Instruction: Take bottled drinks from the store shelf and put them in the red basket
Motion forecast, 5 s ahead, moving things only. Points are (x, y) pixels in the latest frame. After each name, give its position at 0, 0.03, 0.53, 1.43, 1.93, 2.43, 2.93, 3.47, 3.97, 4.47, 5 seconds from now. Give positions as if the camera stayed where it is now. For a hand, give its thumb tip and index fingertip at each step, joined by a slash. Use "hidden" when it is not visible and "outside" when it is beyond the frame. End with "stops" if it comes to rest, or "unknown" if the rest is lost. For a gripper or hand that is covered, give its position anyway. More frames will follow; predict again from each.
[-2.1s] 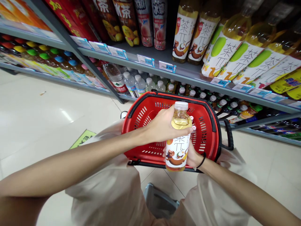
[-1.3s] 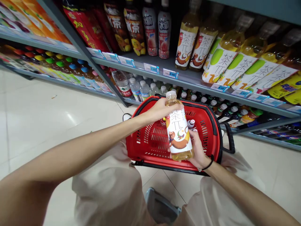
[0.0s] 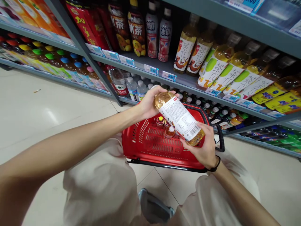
Cha Pi tea bottle with white illustrated label: (179, 117) (179, 117) (170, 121) (168, 127) (168, 127) (168, 129) (167, 129) (168, 129) (167, 129) (170, 127) (176, 124)
left hand: (167, 91)/(174, 93) (167, 90)/(174, 93) (165, 97)/(173, 100) (170, 106)/(175, 110) (170, 106)/(174, 110) (171, 107)/(174, 111) (172, 107)/(174, 111) (172, 107)/(174, 111) (170, 107)/(173, 112) (176, 105)/(175, 108) (175, 98)/(178, 103)
right hand: (183, 138)/(197, 124) (183, 139)/(197, 124) (173, 146)/(186, 123) (165, 152)/(176, 122) (165, 152)/(175, 122) (165, 155)/(175, 124) (165, 155)/(175, 123) (165, 153)/(173, 123) (164, 153)/(173, 124) (168, 142)/(173, 130) (185, 126)/(169, 131)

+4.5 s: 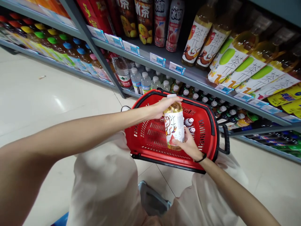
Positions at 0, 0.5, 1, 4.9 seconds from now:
Cha Pi tea bottle with white illustrated label: (174, 124) (182, 122) (181, 121) hidden
Cha Pi tea bottle with white illustrated label: (198, 36) (198, 36) (198, 36) (197, 43)
left hand: (183, 101)/(181, 104) (183, 93)/(186, 99) (189, 100)/(187, 101) (204, 39)/(202, 27)
right hand: (171, 140)/(178, 128) (192, 125)/(173, 129) unknown

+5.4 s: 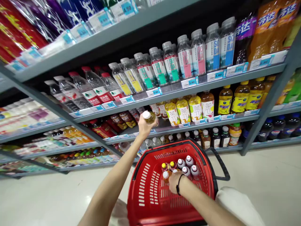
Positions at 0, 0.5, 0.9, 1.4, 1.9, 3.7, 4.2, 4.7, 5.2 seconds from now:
Cha Pi tea bottle with white illustrated label: (150, 119) (148, 162) (149, 172) (150, 183) (154, 184) (148, 183) (153, 185) stops
left hand: (155, 119)/(147, 113) (133, 148)/(137, 142) (140, 157)/(142, 151) (145, 168)/(147, 158) (150, 167)/(150, 157) (151, 168)/(150, 161) (151, 168)/(150, 161) (151, 168)/(151, 160) (151, 168)/(150, 158)

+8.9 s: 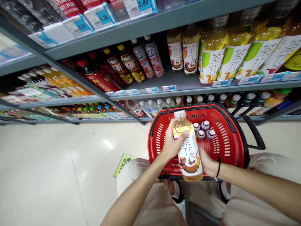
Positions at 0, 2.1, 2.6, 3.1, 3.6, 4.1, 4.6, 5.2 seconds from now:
Cha Pi tea bottle with white illustrated label: (188, 148) (178, 138) (175, 129) (177, 130) (180, 133) (173, 142) (174, 142) (173, 138)
left hand: (190, 130)/(184, 119) (166, 114)/(172, 115) (150, 110)/(160, 110) (148, 114)/(162, 110) (158, 115)/(164, 119) (176, 136)/(169, 136) (175, 142)/(171, 140) (172, 138)/(169, 135)
right hand: (187, 142)/(178, 147) (187, 136)/(178, 139) (190, 146)/(193, 124) (194, 146)/(197, 122) (200, 131)/(189, 137) (207, 137)/(207, 138) (221, 149)/(221, 149) (222, 157)/(222, 159)

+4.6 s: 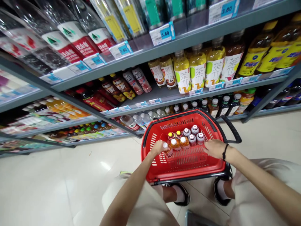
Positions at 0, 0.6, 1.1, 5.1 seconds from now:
Cha Pi tea bottle with white illustrated label: (169, 72) (169, 72) (169, 72) (168, 127)
left hand: (168, 149)/(164, 148) (165, 145)/(163, 143) (169, 148)/(167, 143) (163, 131)/(146, 109)
right hand: (205, 147)/(207, 148) (205, 155)/(207, 157) (203, 156)/(204, 157) unknown

